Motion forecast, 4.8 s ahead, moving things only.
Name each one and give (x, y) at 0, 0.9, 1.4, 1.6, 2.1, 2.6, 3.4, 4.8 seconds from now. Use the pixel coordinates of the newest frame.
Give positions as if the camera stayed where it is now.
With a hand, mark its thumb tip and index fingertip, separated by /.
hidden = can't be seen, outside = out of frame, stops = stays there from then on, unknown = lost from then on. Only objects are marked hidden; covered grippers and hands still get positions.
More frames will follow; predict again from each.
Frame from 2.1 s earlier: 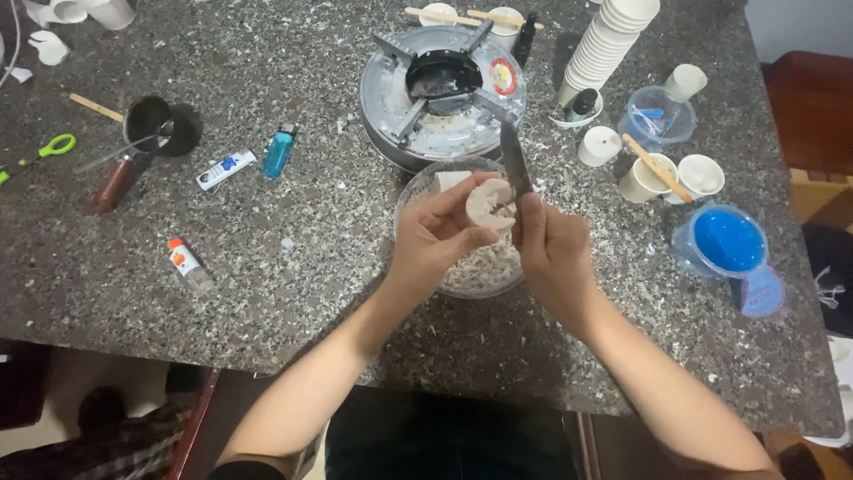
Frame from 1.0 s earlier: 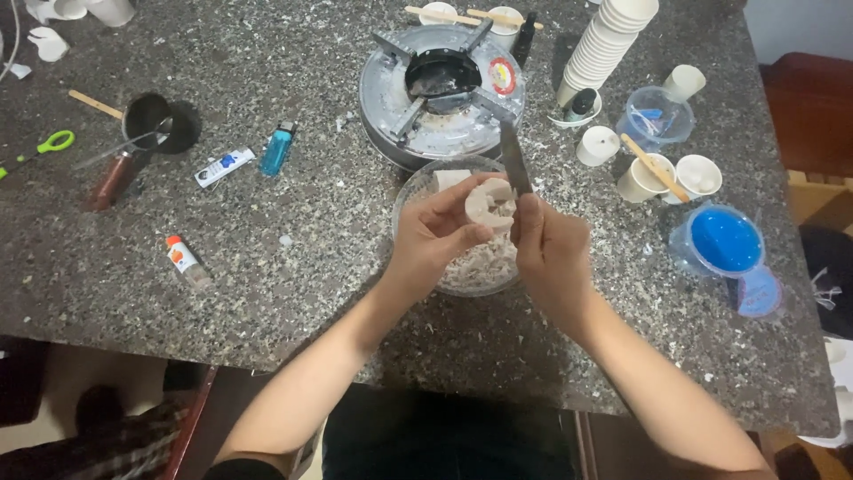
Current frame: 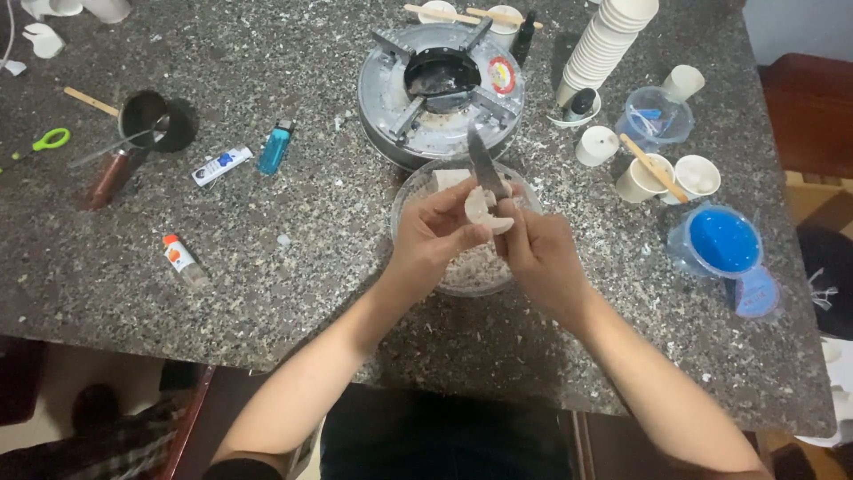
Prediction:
knife with yellow handle: (494, 187) (494, 187) (512, 180) (520, 185) (507, 190) (508, 188) (508, 190) (452, 229)
curved white wax piece: (481, 213) (485, 215) (483, 201) (482, 201) (486, 214) (486, 207) (487, 213) (451, 205)
left hand: (505, 228)/(500, 167) (518, 234)/(501, 162) (500, 231)/(489, 168) (495, 229)/(486, 169) (495, 239)/(485, 181) (508, 234)/(493, 165) (504, 237)/(493, 175) (410, 189)/(484, 198)
right hand: (505, 202)/(501, 260) (505, 200)/(497, 268) (522, 192)/(511, 241) (526, 196)/(509, 245) (518, 209)/(503, 252) (510, 208)/(504, 249) (516, 208)/(506, 254) (459, 250)/(472, 252)

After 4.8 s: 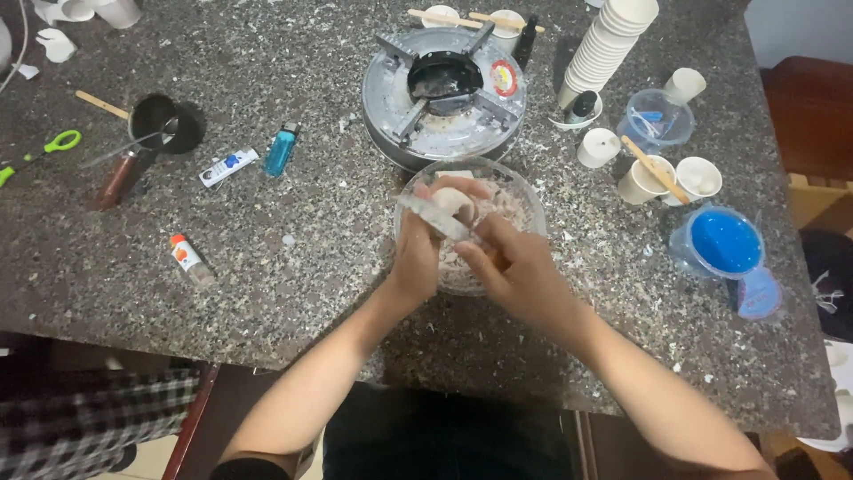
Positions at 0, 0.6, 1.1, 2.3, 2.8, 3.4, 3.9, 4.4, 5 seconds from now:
knife with yellow handle: (453, 229) (443, 247) (446, 232) (448, 227) (454, 213) (450, 222) (455, 208) (442, 224) (444, 231)
left hand: (412, 189)/(485, 198) (433, 197)/(489, 193) (443, 219)/(477, 197) (443, 187)/(487, 195) (443, 196)/(492, 202) (445, 198)/(492, 196) (447, 194)/(493, 185) (430, 186)/(493, 182) (431, 196)/(475, 182)
right hand: (460, 249)/(473, 252) (458, 263)/(466, 196) (462, 249)/(466, 205) (452, 241)/(452, 174) (455, 227)/(443, 179) (456, 233)/(438, 179) (462, 217)/(441, 180) (453, 231)/(436, 179) (448, 240)/(439, 182)

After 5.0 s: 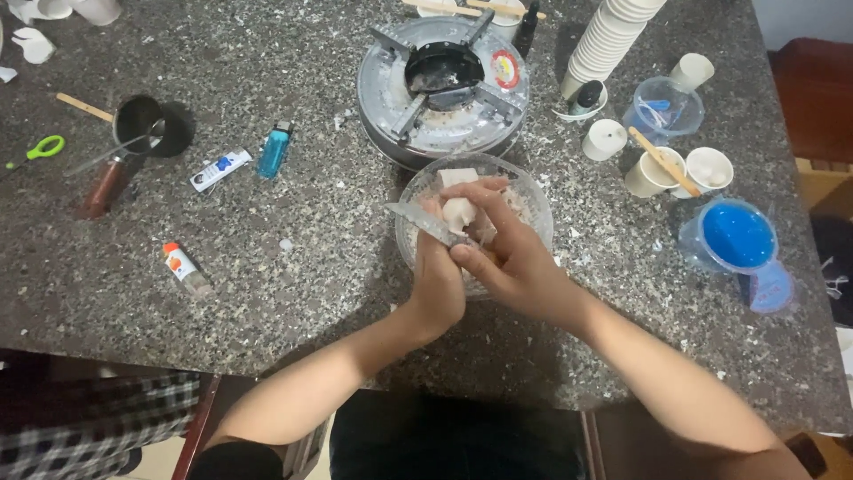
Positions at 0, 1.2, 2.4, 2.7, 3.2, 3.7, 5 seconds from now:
knife with yellow handle: (450, 237) (523, 182) (478, 207) (463, 224) stops
curved white wax piece: (458, 213) (466, 194) (457, 206) stops
left hand: (435, 201)/(481, 184) (476, 210)/(474, 158) (444, 177)/(469, 163) (441, 176)/(461, 159) (440, 175)/(460, 155) (448, 184)/(472, 170) (439, 180)/(467, 163)
right hand: (454, 247)/(443, 186) (537, 165)/(488, 168) (480, 226)/(463, 186) (473, 241)/(456, 184) (473, 249)/(462, 181) (472, 243)/(462, 192) (468, 246)/(452, 187)

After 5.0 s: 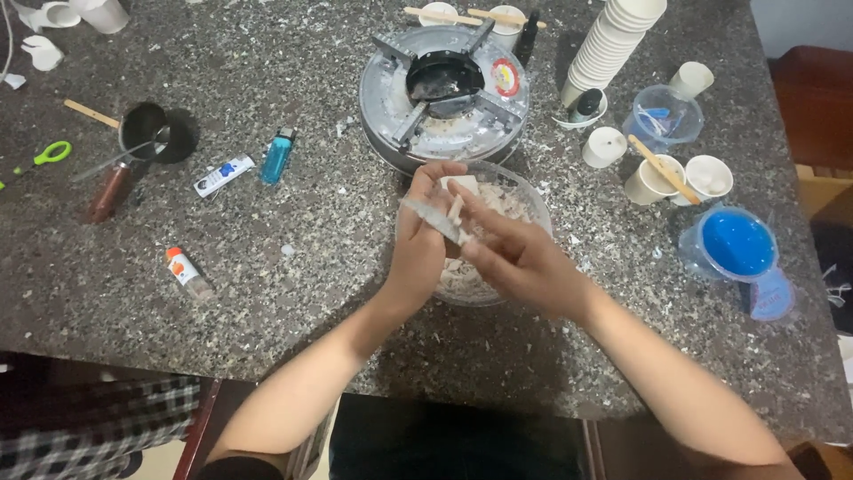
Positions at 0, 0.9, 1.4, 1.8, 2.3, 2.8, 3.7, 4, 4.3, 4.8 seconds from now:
knife with yellow handle: (457, 235) (486, 191) (475, 203) (480, 202) (477, 211) (487, 200) (477, 225) (488, 209) (469, 228) (480, 216)
curved white wax piece: (454, 209) (450, 203) (459, 200) (461, 202) (466, 210) (478, 210) (476, 209) (480, 214) (471, 206) (474, 215)
left hand: (438, 187)/(465, 170) (445, 193)/(458, 161) (461, 197)/(457, 153) (473, 208)/(471, 153) (469, 204)/(466, 154) (480, 215)/(480, 155) (476, 225)/(504, 167) (480, 216)/(507, 175) (462, 193)/(481, 155) (488, 212)/(498, 223)
right hand: (466, 253)/(451, 194) (501, 209)/(476, 174) (488, 221)/(483, 158) (489, 222)/(500, 207) (480, 229)/(474, 176) (489, 217)/(481, 187) (487, 245)/(485, 192) (496, 227)/(489, 205) (476, 246)/(467, 176) (495, 234)/(485, 197)

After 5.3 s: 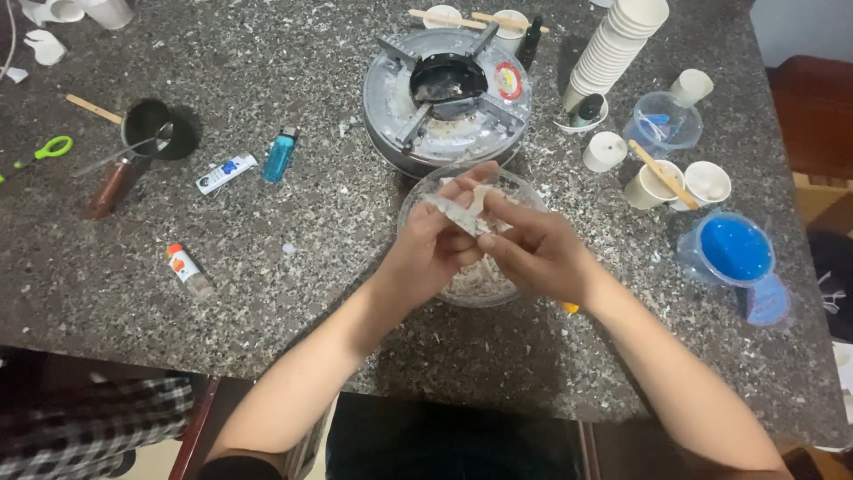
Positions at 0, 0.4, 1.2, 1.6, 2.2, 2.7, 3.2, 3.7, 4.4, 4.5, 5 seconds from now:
knife with yellow handle: (473, 227) (486, 211) (479, 225) (481, 218) (487, 205) (482, 226) (492, 206) (484, 221) (500, 206) (503, 208) (487, 227)
curved white wax piece: (477, 201) (482, 206) (482, 210) (479, 216) (474, 209) (481, 209) (485, 212) (487, 203) (492, 214) (488, 210) (484, 201)
left hand: (473, 191)/(497, 165) (476, 203)/(498, 171) (483, 204)/(504, 182) (488, 221)/(461, 231) (470, 210)/(488, 166) (463, 205)/(472, 139) (485, 213)/(480, 140) (465, 222)/(438, 156) (478, 218)/(469, 154) (472, 211)/(462, 151) (466, 206)/(458, 143)
right hand: (486, 244)/(471, 193) (495, 232)/(474, 214) (484, 242)/(482, 192) (495, 236)/(496, 202) (497, 224)/(480, 193) (494, 242)/(481, 186) (499, 230)/(493, 197) (492, 237)/(484, 188) (515, 224)/(499, 192) (516, 226)/(498, 196) (501, 240)/(488, 181)

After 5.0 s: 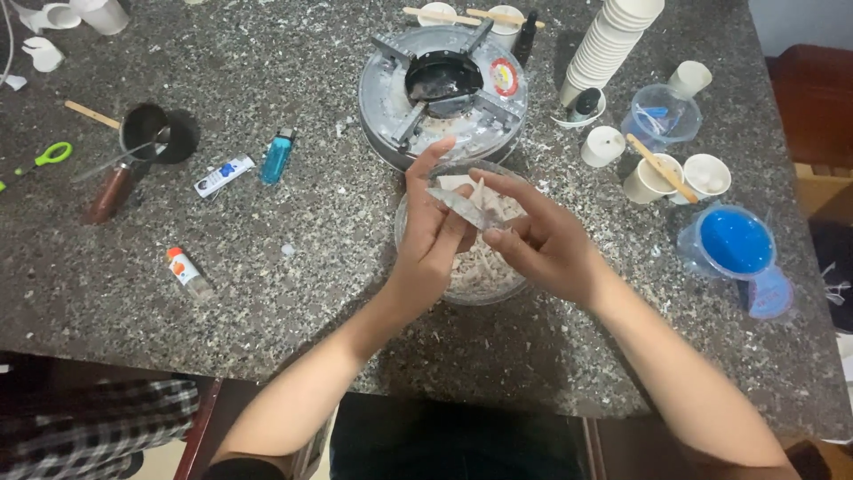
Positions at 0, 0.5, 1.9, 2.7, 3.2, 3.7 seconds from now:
knife with yellow handle: (481, 223) (478, 225) (480, 224) (488, 218) (483, 213) (518, 178)
left hand: (458, 202)/(449, 139) (462, 209)/(457, 148) (462, 223)/(436, 163) (474, 217)/(459, 162) (473, 222)/(460, 171) (467, 194)/(468, 165)
right hand: (495, 235)/(481, 177) (487, 242)/(488, 196) (492, 242)/(488, 195) (498, 230)/(481, 184) (497, 233)/(482, 190) (524, 184)/(499, 150)

